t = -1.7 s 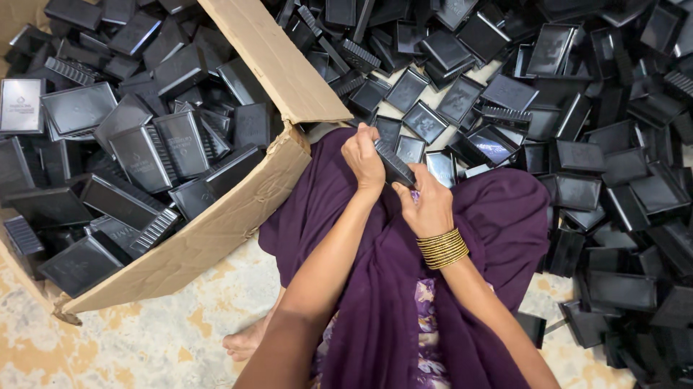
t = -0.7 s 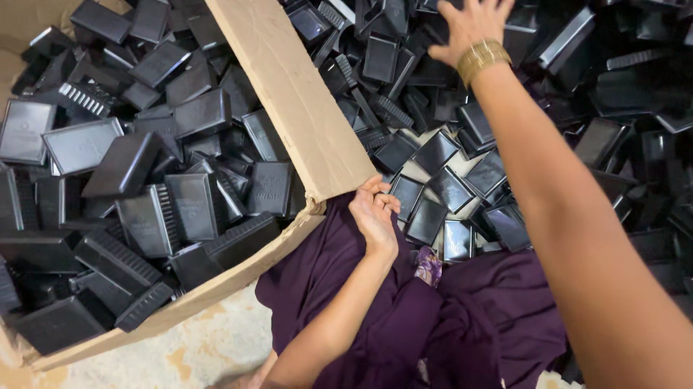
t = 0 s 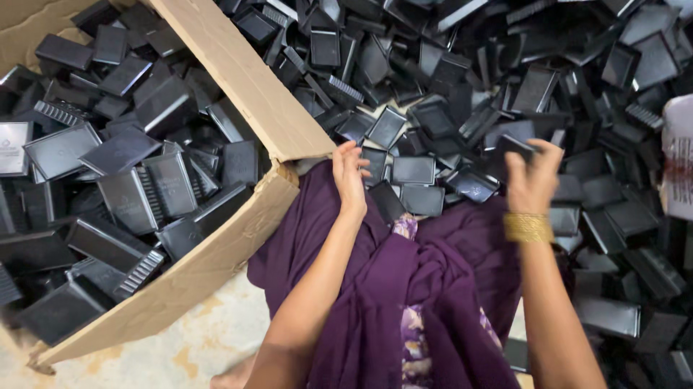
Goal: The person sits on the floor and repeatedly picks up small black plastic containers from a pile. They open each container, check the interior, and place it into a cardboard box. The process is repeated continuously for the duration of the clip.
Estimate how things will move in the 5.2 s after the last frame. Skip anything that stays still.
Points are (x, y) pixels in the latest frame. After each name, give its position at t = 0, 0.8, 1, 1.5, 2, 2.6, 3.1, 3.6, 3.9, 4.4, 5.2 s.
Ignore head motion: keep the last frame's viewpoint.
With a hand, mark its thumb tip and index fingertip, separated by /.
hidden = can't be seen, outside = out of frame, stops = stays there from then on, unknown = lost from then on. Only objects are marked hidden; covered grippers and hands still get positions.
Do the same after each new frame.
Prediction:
black plastic case half: (513, 155) (540, 227) (493, 214) (441, 196) (433, 202) (411, 224) hidden hidden hidden hidden hidden
black plastic case half: hidden (477, 168) (442, 206) (424, 195) hidden hidden hidden hidden hidden hidden hidden
black plastic case: hidden hidden hidden hidden hidden hidden (557, 192) (461, 193) (437, 186) (434, 190) (425, 201)
left hand: (356, 153)/(356, 143) (469, 184)/(472, 174) (426, 186)/(444, 180) (411, 181)/(428, 167) (402, 180)/(422, 169) (418, 210)/(395, 206) (182, 194)/(224, 172) (433, 183)/(444, 173) (423, 176)/(427, 171) (400, 168)/(423, 159) (403, 169)/(429, 165)
right hand: (510, 158)/(523, 144) (516, 240)/(544, 224) (491, 230)/(499, 208) (423, 218)/(453, 186) (426, 222)/(444, 193) (417, 237)/(422, 216) (550, 209)/(552, 168) (481, 192)/(456, 190) (440, 202)/(439, 195) (422, 206)/(447, 185) (419, 216)/(442, 176)

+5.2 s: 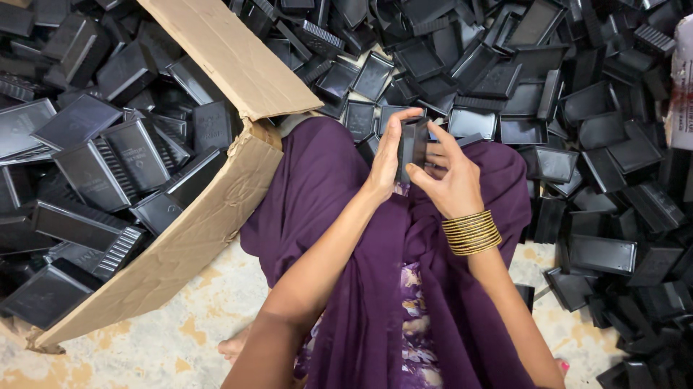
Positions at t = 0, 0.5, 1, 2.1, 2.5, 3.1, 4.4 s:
black plastic case: (413, 149) (412, 149) (417, 145) (3, 209) hidden hidden hidden
black plastic case: hidden hidden hidden (395, 122) (477, 153) (452, 131) (401, 167)
left hand: (390, 119)/(418, 113) (393, 121)/(416, 112) (385, 119)/(414, 113) (113, 197)/(144, 151) (422, 102)/(430, 86) (407, 111)/(423, 97) (368, 114)/(383, 142)
right hand: (410, 169)/(432, 124) (408, 169)/(433, 118) (409, 167)/(434, 120) (401, 133)/(401, 102) (487, 148)/(499, 138) (460, 152)/(479, 124) (404, 184)/(412, 163)

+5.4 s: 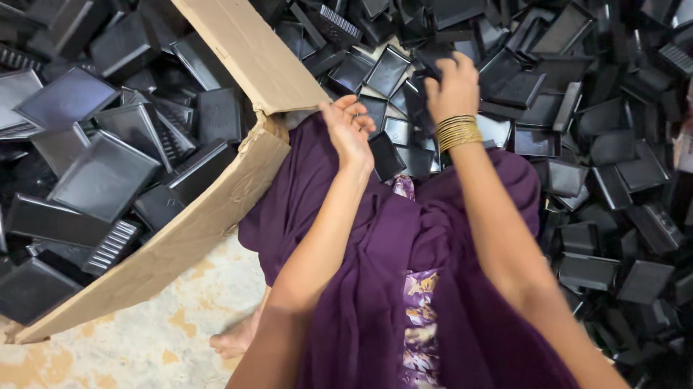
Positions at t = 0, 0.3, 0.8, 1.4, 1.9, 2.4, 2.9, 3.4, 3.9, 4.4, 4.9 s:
black plastic case: (433, 59) (379, 112) (366, 108) (367, 111) (396, 120) (418, 129) (413, 150) (420, 110) (212, 119) stops
black plastic case half: hidden hidden (442, 139) (454, 148) (471, 150) (425, 130) hidden hidden hidden hidden hidden
black plastic case: hidden hidden hidden hidden hidden hidden hidden hidden (433, 54) (420, 86) (410, 99)
left hand: (323, 103)/(351, 100) (352, 88)/(353, 78) (340, 86)/(361, 74) (339, 86)/(366, 77) (377, 90)/(403, 80) (396, 102)/(420, 91) (386, 104)/(398, 120) (338, 99)/(368, 97) (332, 105)/(360, 100) (382, 97)/(393, 97) (393, 103)/(412, 80)
right hand: (427, 80)/(434, 66) (407, 113)/(407, 106) (437, 154)/(434, 150) (467, 168)/(472, 153) (464, 183)/(488, 151) (407, 164)/(435, 122) (413, 170)/(428, 145) (414, 135)/(423, 113) (437, 57)/(449, 26) (423, 118)/(431, 99) (499, 194)/(529, 176)

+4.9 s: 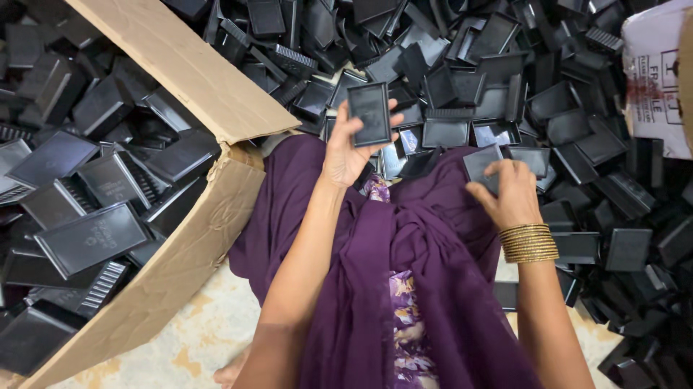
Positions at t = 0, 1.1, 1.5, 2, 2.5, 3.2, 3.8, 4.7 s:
black plastic case: (369, 113) (391, 137) (394, 136) (371, 164) (265, 122) outside stops
black plastic case half: (484, 169) (401, 136) hidden hidden hidden hidden hidden hidden
black plastic case: hidden hidden hidden hidden hidden (381, 79) (378, 157) (385, 127)
left hand: (351, 119)/(366, 97) (371, 118)/(393, 101) (371, 122)/(394, 104) (332, 116)/(359, 147) (303, 140)/(318, 123) (317, 131)/(332, 125) (364, 115)/(392, 127) (358, 107)/(379, 100)
right hand: (470, 187)/(493, 166) (388, 162)/(413, 114) (386, 168)/(412, 116) (377, 184)/(382, 165) (297, 159)/(294, 119) (376, 97)/(392, 44) (395, 127)/(390, 117) (402, 134)/(411, 116)

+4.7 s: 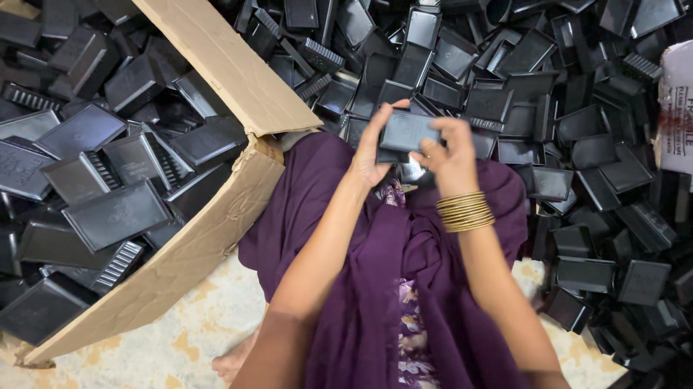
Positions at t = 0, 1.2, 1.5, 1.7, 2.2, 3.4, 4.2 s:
black plastic case: (409, 132) (400, 135) (393, 135) (398, 136) (385, 157) hidden hidden
black plastic case: hidden hidden hidden hidden hidden (342, 120) (394, 128)
left hand: (384, 109)/(405, 104) (379, 109)/(405, 101) (371, 108)/(396, 94) (361, 108)/(385, 102) (352, 120)/(367, 132) (315, 113)/(341, 102) (379, 108)/(393, 104)
right hand: (425, 141)/(437, 123) (392, 157)/(417, 118) (388, 163)/(409, 122) (395, 162)/(414, 135) (386, 179)/(397, 162) (392, 106)/(399, 71) (410, 151)/(424, 123)

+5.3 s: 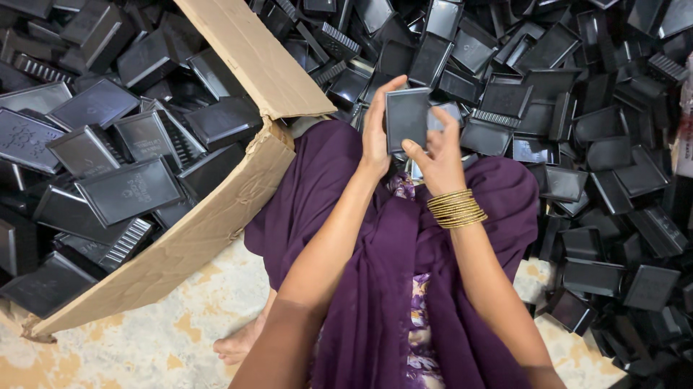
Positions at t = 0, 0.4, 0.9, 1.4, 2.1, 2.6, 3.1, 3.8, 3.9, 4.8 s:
black plastic case: (407, 120) (391, 146) (141, 130) stops
black plastic case: hidden hidden hidden hidden (395, 144) (370, 127) (376, 165) (399, 168) (396, 171) (399, 175)
black plastic case half: hidden hidden hidden hidden (402, 96) (506, 169) (487, 144) (408, 168) (405, 171) hidden
left hand: (371, 95)/(400, 85) (362, 105)/(377, 118) (335, 118)/(356, 104) (339, 107)/(354, 104) (403, 127)/(403, 118) (384, 141)/(370, 105) (342, 133)/(377, 116) (370, 141)/(396, 123) (369, 142)/(396, 126) (357, 130)/(379, 146)
right hand: (402, 145)/(428, 109) (395, 167)/(406, 146) (324, 123)/(320, 82) (416, 58)/(407, 48) (408, 98)/(405, 79) (507, 199)/(524, 178) (470, 167)/(501, 148) (397, 200)/(417, 152) (393, 203)/(411, 155) (400, 184)/(408, 169)

